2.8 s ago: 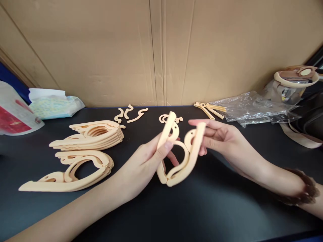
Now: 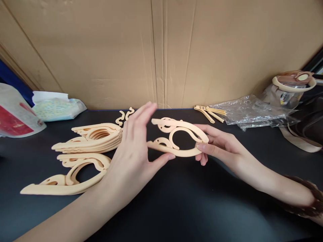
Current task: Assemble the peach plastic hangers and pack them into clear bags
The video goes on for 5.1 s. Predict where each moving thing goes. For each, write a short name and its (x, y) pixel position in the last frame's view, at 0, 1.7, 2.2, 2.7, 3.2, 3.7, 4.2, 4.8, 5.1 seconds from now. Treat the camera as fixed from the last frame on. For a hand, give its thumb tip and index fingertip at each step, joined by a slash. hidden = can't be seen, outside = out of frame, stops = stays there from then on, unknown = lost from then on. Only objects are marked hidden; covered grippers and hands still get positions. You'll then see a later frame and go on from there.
folded peach plastic hanger: (179, 138) hidden hidden (72, 171) stops
peach plastic hanger hook: (171, 120) (171, 120) (171, 120) (171, 120) (173, 122) (184, 130) (189, 146) stops
long peach hanger arm: (206, 115) (206, 115) (206, 115) (206, 115) (206, 115) (206, 115) (206, 115) (202, 112) (197, 123)
long peach hanger arm: (215, 116) (215, 116) (215, 116) (215, 116) (215, 116) (215, 116) (212, 118) (210, 119) (210, 120)
notched peach hanger extension: (139, 119) (139, 119) (139, 119) (139, 119) (146, 131) (146, 139) (146, 139) (160, 160) (180, 179)
notched peach hanger extension: (129, 114) (129, 114) (129, 114) (129, 114) (129, 114) (135, 117) (139, 112) (155, 133) (169, 148)
right hand: (195, 143)/(185, 130) (190, 170)/(178, 164) (190, 172)/(178, 169) (186, 139)/(179, 129) (181, 138)/(178, 135) (187, 148)/(184, 149) (205, 113)/(206, 114) (210, 119)/(213, 122) (209, 126)/(210, 128)

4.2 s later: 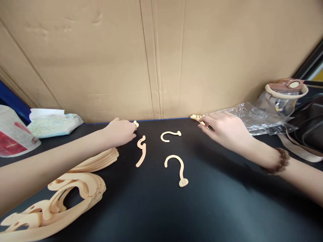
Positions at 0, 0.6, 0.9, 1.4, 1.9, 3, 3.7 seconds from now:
peach plastic hanger hook: (180, 164) (180, 164) (180, 164) (180, 164) (188, 174) (170, 192) (170, 192)
long peach hanger arm: (198, 119) (197, 123) (193, 135) (193, 144) (193, 144) (170, 167) (178, 172)
long peach hanger arm: (209, 128) (206, 130) (205, 132) (203, 145) (204, 147) (194, 205) (194, 194)
notched peach hanger extension: (142, 153) (156, 176) (176, 199) (178, 200) (185, 210) (167, 220) (167, 220)
notched peach hanger extension: (135, 126) (149, 149) (163, 166) hidden hidden (152, 217) (149, 205)
left hand: (133, 132)/(133, 134) (140, 166)/(145, 167) (161, 195)/(167, 172) (195, 211)/(190, 170) (183, 199)/(190, 172) (167, 169)/(174, 160) (158, 166)/(164, 163)
right hand: (201, 125)/(202, 125) (207, 129)/(210, 132) (205, 137)/(207, 139) (203, 132)/(202, 132) (200, 133)/(199, 131) (186, 188)/(180, 187) (185, 183)/(175, 172)

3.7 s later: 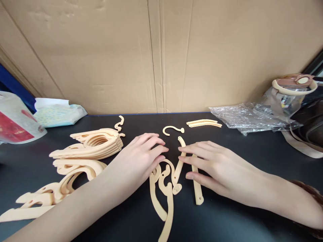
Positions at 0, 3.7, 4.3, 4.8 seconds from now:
peach plastic hanger hook: (172, 169) (171, 159) stops
long peach hanger arm: (197, 182) (210, 172) stops
left hand: (161, 156)/(167, 154) (163, 148)/(164, 147) stops

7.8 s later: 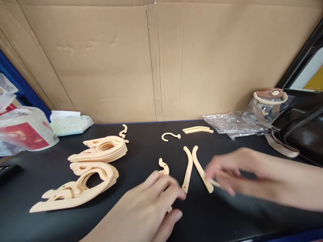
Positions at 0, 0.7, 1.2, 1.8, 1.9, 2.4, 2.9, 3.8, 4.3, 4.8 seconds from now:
peach plastic hanger hook: (215, 182) (201, 127) (201, 128) (207, 129) (208, 130) (213, 140) (210, 145) (194, 144) (195, 149) (193, 152)
long peach hanger arm: (189, 169) (179, 158) (177, 151) (175, 155) (175, 156) (171, 161) (178, 163) (160, 170) (160, 171) (160, 175)
left hand: (176, 208)/(188, 196) (169, 162)/(175, 161) (164, 153)/(169, 159) (165, 157)/(169, 159) (164, 157)/(168, 160) (168, 163)/(166, 161) (164, 168)/(173, 161) (180, 168)/(177, 179) (187, 175)/(177, 185) (185, 183)/(180, 189)
right hand: (221, 182)/(210, 168) (199, 131)/(195, 123) (199, 129)/(197, 134) (194, 138)/(194, 131) (194, 140)/(192, 132) (188, 153)/(190, 142) (187, 163)/(195, 159) (190, 162)/(191, 150) (190, 169)/(190, 156) (191, 172)/(189, 157)

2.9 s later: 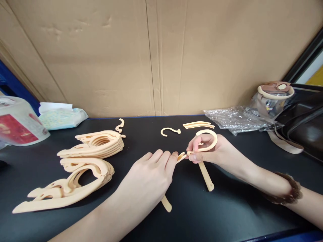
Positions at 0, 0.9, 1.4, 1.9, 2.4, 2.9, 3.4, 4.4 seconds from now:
peach plastic hanger hook: (214, 140) (196, 139) (197, 144) (195, 148) (193, 154) (189, 159) (195, 150) (163, 129)
long peach hanger arm: (178, 159) (159, 167) (159, 168) (159, 172) (156, 173) (155, 173) (153, 172) (151, 171)
long peach hanger arm: (204, 171) (204, 171) (204, 171) (204, 171) (204, 171) (204, 171) (204, 171) (196, 154)
left hand: (163, 165)/(173, 157) (180, 165)/(177, 176) (189, 173)/(177, 183) (186, 181)/(180, 188) (194, 189)/(177, 189) (189, 185)/(172, 185) (188, 182)/(173, 182) (167, 147)/(166, 143)
right hand: (189, 160)/(197, 155) (192, 159)/(192, 145) (191, 166)/(192, 152) (193, 169)/(191, 153) (190, 178)/(193, 160) (186, 180)/(190, 163) (184, 175)/(195, 162) (196, 154)/(195, 157)

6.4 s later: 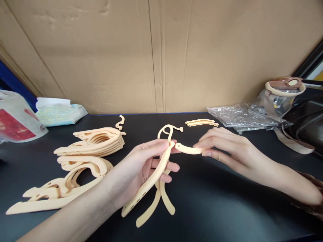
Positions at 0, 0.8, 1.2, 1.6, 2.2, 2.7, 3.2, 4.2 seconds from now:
peach plastic hanger hook: (171, 130) (177, 133) (170, 132) (171, 129) (176, 121) (196, 101) (211, 111) (228, 115)
long peach hanger arm: (152, 180) (155, 185) (148, 192) (154, 178) (159, 167) (171, 134) (181, 149) (194, 141)
long peach hanger arm: (198, 151) (198, 156) (197, 158) (196, 156) (196, 153) (207, 130) (220, 135) hidden
notched peach hanger extension: (163, 190) (163, 190) (163, 190) (163, 190) (163, 190) (163, 190) (163, 190) (161, 173)
left hand: (172, 146)/(179, 146) (177, 150)/(182, 151) (178, 150)/(171, 156) (179, 148)/(174, 153) (179, 146)/(177, 139) (161, 140)/(160, 143) (175, 152)/(174, 152) (171, 153)/(166, 142)
right hand: (204, 154)/(197, 153) (205, 158)/(197, 157) (205, 159)/(194, 159) (201, 159)/(188, 156) (200, 155)/(189, 150) (210, 132)/(206, 123) (204, 150)/(196, 134) (200, 146)/(192, 140)

